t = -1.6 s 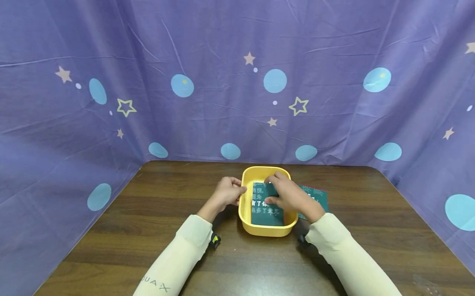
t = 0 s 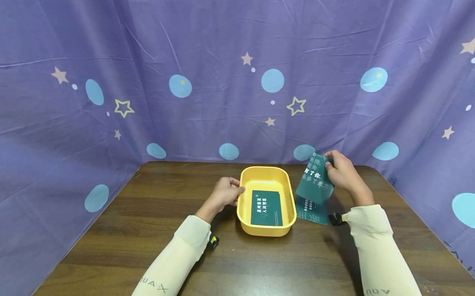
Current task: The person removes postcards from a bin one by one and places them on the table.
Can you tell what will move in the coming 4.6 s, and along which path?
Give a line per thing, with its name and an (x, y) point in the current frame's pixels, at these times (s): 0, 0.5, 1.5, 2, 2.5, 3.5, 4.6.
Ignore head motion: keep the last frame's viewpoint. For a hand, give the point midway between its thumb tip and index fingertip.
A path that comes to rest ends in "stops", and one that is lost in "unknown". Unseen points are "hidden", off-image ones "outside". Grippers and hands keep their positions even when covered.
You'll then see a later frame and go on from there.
teal postcard with large gray and white characters: (316, 178) (315, 191) (313, 200) stops
right hand: (321, 159) (309, 176) (300, 195) (301, 194) (291, 174) (261, 188) (258, 204)

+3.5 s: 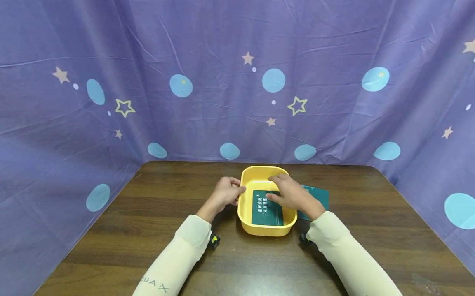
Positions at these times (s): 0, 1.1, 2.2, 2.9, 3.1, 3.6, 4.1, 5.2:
teal postcard with two lines of white text: (267, 207) (268, 208) (267, 206) (267, 203) (267, 199) (285, 181) (310, 176) (316, 198)
right hand: (262, 187) (259, 204) (258, 199) (262, 185) (265, 178) (288, 158) (315, 153) (312, 177)

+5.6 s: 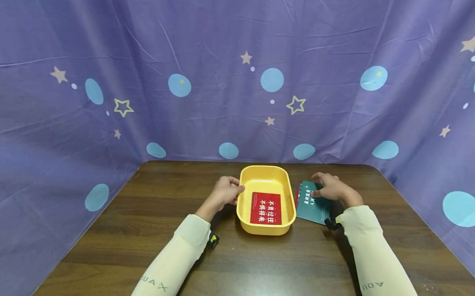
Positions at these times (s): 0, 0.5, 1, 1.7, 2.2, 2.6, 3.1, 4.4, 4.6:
right hand: (306, 185) (304, 189) (303, 191) (290, 173) (270, 177) (257, 187) (253, 200) stops

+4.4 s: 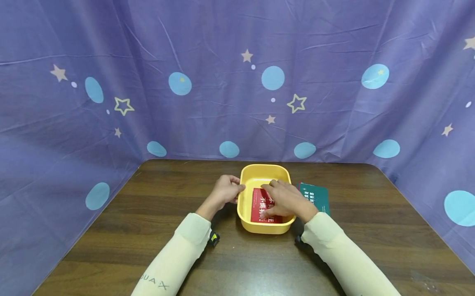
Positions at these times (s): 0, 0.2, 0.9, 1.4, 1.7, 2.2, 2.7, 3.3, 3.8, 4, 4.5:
red postcard with white characters: (266, 206) (267, 204) (266, 202) (266, 201) (266, 197) (285, 174) (313, 166) (320, 178) (318, 189) (318, 193) (318, 197)
right hand: (256, 201) (256, 199) (257, 189) (260, 184) (266, 176) (292, 153) (322, 145) (325, 157) (319, 168) (317, 174) (307, 181)

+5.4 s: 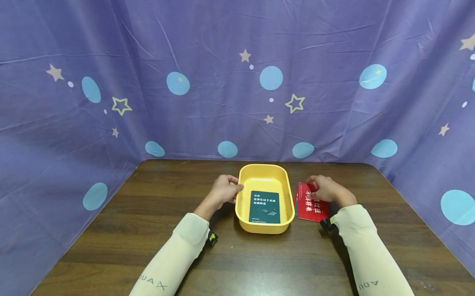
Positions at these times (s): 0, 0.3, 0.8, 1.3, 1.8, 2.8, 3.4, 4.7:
right hand: (302, 190) (302, 190) (303, 187) (289, 172) (270, 173) (254, 201) (256, 205) (255, 187)

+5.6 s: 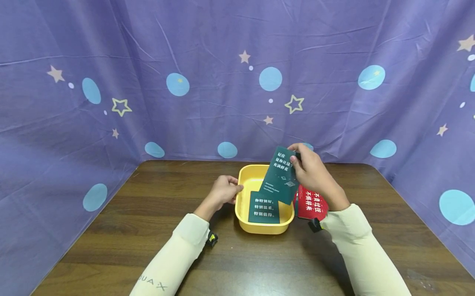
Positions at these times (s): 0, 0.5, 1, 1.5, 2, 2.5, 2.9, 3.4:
teal postcard with three text lines and small drawing: (282, 175) (314, 169) (324, 181) (316, 194) (313, 197) (312, 201) stops
right hand: (284, 153) (321, 146) (325, 159) (314, 173) (305, 182) (303, 189) (302, 189) (290, 174)

